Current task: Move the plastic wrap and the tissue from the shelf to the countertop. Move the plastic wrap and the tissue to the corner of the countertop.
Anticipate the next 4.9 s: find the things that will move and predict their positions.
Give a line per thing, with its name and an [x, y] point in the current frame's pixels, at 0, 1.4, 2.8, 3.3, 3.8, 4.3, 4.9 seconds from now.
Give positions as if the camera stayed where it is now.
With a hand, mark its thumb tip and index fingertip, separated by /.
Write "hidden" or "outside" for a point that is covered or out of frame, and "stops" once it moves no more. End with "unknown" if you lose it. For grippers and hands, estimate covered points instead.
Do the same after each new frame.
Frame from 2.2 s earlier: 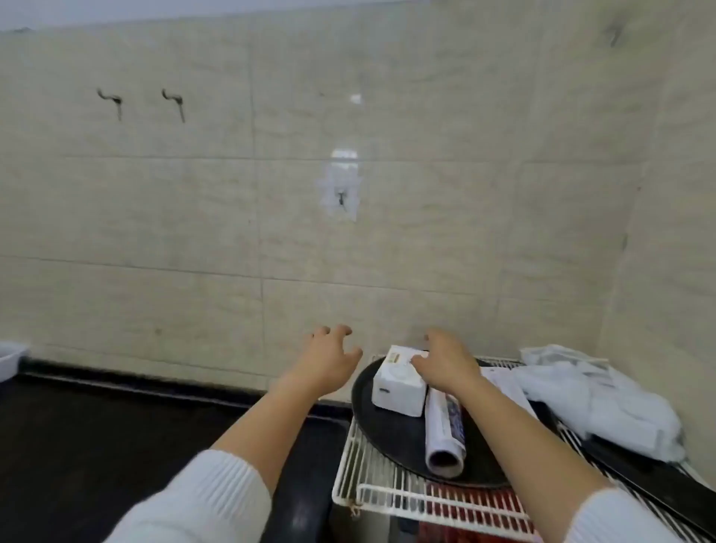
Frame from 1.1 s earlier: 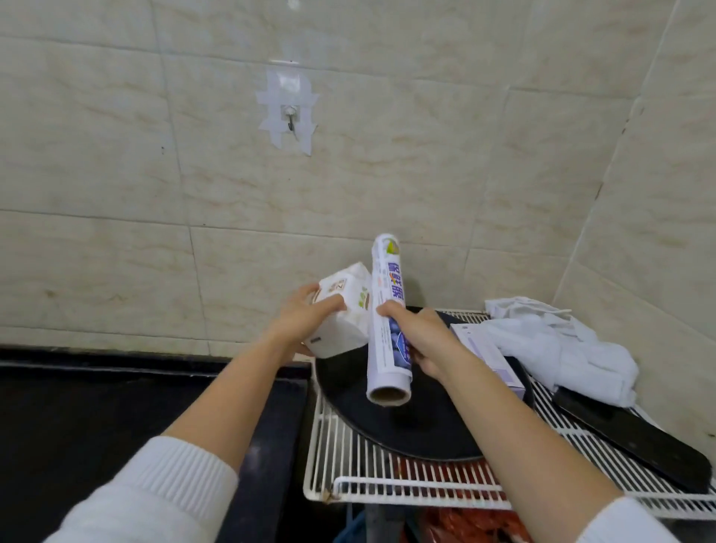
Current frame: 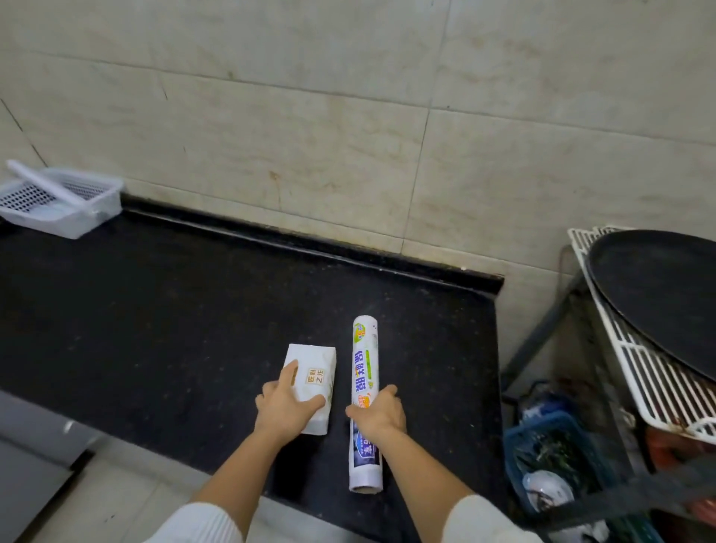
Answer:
full white tissue pack: [310, 386] hidden [304, 385] [227, 356] outside outside outside
thick plastic wrap roll: [365, 403] [420, 348] [358, 397] [308, 370] [38, 344] outside outside
purple and white box: hidden outside [428, 401] stops
left hand: [320, 396]/[292, 362] [697, 333]/[663, 300] [326, 377]/[299, 340] [249, 365]/[221, 318] outside outside outside
right hand: [346, 406]/[377, 398] outside [364, 376]/[376, 365] [295, 361]/[320, 360] [23, 339]/[59, 336] outside outside

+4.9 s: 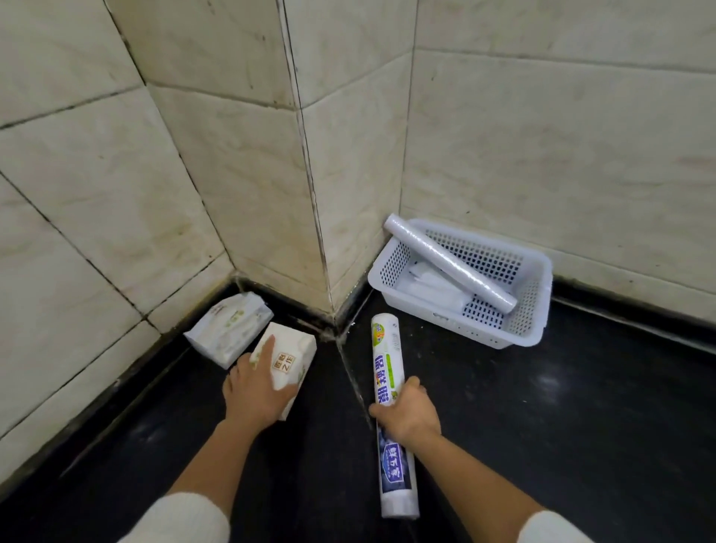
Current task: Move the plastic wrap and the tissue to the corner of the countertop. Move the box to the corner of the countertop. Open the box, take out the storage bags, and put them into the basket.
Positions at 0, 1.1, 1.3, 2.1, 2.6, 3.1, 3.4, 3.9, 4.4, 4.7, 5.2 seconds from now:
purple and white box: outside outside outside outside outside outside outside [495, 417] [480, 389] [457, 375] [450, 385]
left hand: [296, 380]/[265, 331] outside outside outside outside outside outside [481, 424]/[474, 399] [484, 438]/[462, 362] [461, 421]/[422, 337] [446, 436]/[421, 352]
right hand: [370, 405]/[400, 391] outside unknown

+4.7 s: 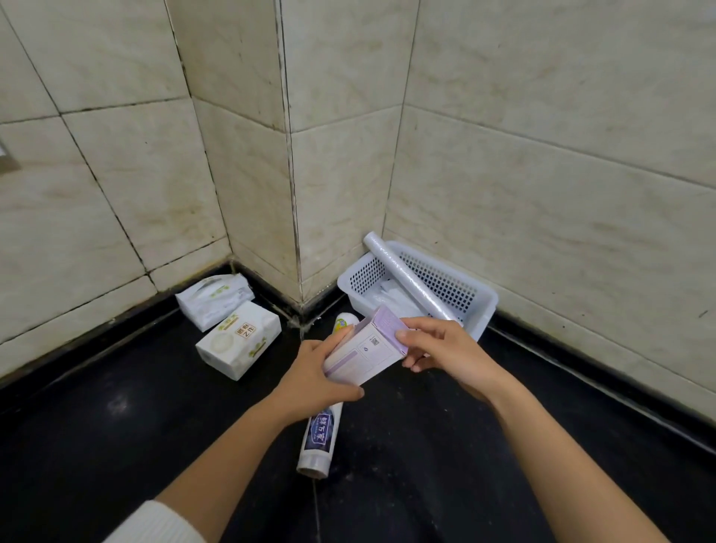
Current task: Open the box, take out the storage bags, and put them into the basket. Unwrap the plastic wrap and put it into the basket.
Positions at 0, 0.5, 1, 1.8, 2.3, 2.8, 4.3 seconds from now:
purple and white box: [365, 352] [359, 359] [365, 358] [358, 365] [355, 357] [398, 348] [492, 450]
bundle of clear storage bags: hidden hidden hidden [393, 347] [406, 334] [499, 311] [407, 316]
left hand: [363, 391]/[353, 323] [348, 400]/[351, 336] [353, 398]/[358, 338] [347, 402]/[354, 339] [344, 391]/[349, 332] [380, 386]/[382, 329] [386, 330]/[387, 296]
right hand: [393, 334]/[385, 329] [394, 351]/[384, 313] [396, 323]/[399, 333] [388, 372]/[375, 336] [412, 328]/[407, 333] [530, 317]/[523, 303] [446, 323]/[441, 318]

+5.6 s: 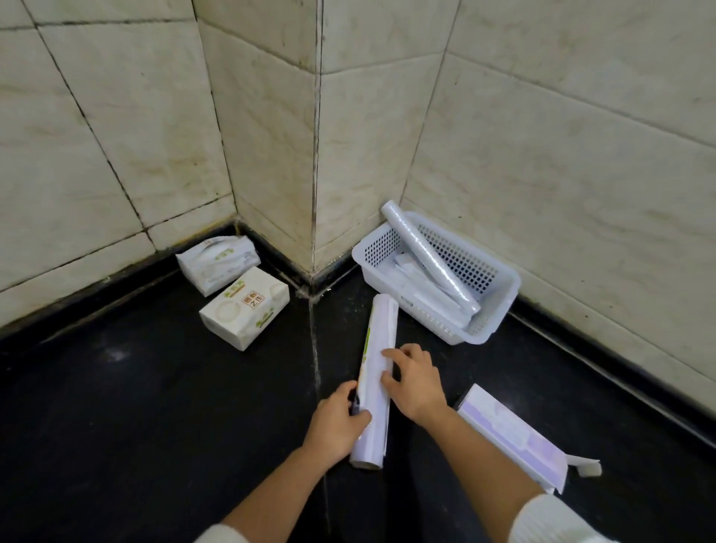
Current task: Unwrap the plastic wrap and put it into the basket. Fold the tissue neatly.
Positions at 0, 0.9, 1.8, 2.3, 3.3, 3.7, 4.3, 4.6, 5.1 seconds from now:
full white tissue pack: [245, 308] [245, 308] [245, 308] [245, 308] [249, 307] [244, 303] [226, 267] stops
thick plastic wrap roll: [376, 381] [423, 373] [415, 253] [415, 256] [433, 269] stops
opened soft tissue pack: [218, 262] [218, 262] [218, 262] [218, 262] [218, 262] [224, 265] [217, 235] [217, 242] [201, 241]
printed plastic wrap packaging: hidden [345, 384] [376, 337] stops
left hand: [366, 411]/[357, 380] [306, 394]/[301, 400] [398, 282]/[396, 268] [396, 281]/[392, 262] [225, 313]/[220, 300] [207, 273]/[201, 273] [188, 235]/[188, 236] [189, 246]/[174, 223] [349, 286]/[344, 268]
right hand: [384, 370]/[386, 346] [411, 359]/[416, 368] [426, 276]/[439, 269] [427, 275]/[443, 259] [253, 314]/[261, 286] [248, 307]/[257, 282] [223, 264]/[243, 244] [232, 268]/[251, 246] [378, 276]/[387, 255]

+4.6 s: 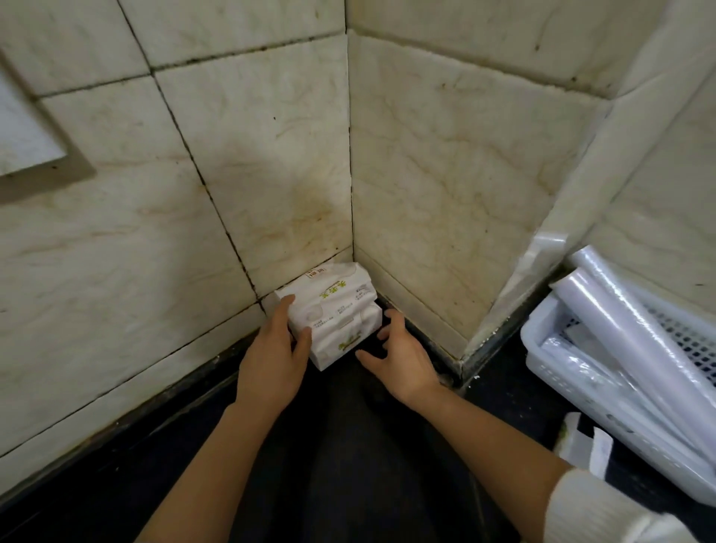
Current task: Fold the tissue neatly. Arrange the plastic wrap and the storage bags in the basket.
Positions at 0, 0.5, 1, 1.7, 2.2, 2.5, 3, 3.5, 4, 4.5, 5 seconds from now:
thick plastic wrap roll: [638, 354] [638, 354] [610, 343] [697, 312] [638, 316] [651, 322] stops
bundle of clear storage bags: [610, 390] [610, 390] [610, 390] [610, 390] [610, 390] [610, 390] [607, 406] [706, 362] [712, 337] [586, 355] [578, 391]
thin plastic wrap roll: [652, 327] [652, 327] [652, 327] [653, 338] [638, 345] [630, 339] stops
clear zip bags with blue stripe: [682, 390] [682, 390] [682, 390] [682, 390] [682, 390] [682, 390] [619, 377] [654, 417] [695, 429] [698, 443] [698, 443]
left hand: [308, 327]/[290, 294] [538, 407]/[522, 371] [605, 402]/[581, 353] [622, 332]/[645, 299] [621, 343]/[620, 321] [606, 329]/[608, 326] [582, 387]/[602, 342] [594, 390]/[611, 384] [598, 380]/[610, 386] [584, 330]/[591, 323] [556, 348]/[551, 358]
right hand: [356, 351]/[379, 320] [590, 397]/[601, 360] [639, 371]/[649, 350] [709, 327]/outside [672, 342]/[669, 339] [667, 394]/[682, 390] [640, 441]/[647, 425] outside outside [580, 373]/[601, 375] [602, 384]/[599, 382]

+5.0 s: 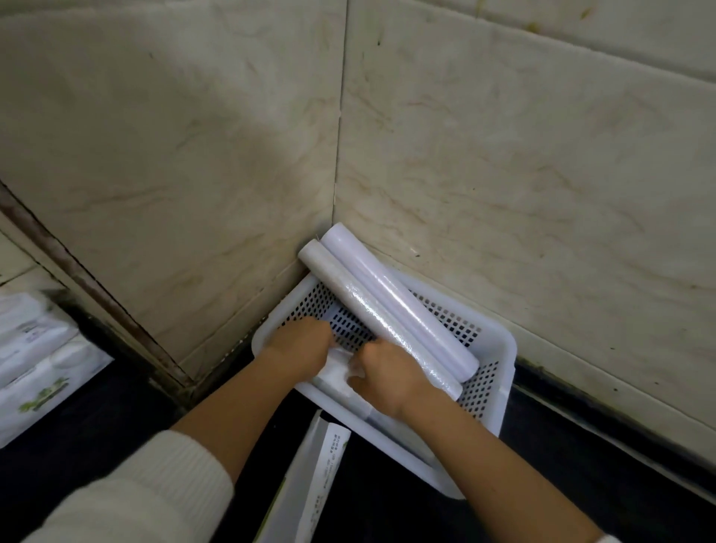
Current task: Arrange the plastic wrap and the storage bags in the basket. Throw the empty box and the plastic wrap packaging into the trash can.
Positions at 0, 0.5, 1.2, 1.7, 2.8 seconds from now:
printed plastic wrap packaging: [304, 481] [304, 481] [295, 463] outside hidden
left hand: [320, 340]/[319, 350] [296, 447]/[300, 409] outside unknown
right hand: [351, 370]/[357, 366] [412, 439]/[411, 428] outside unknown

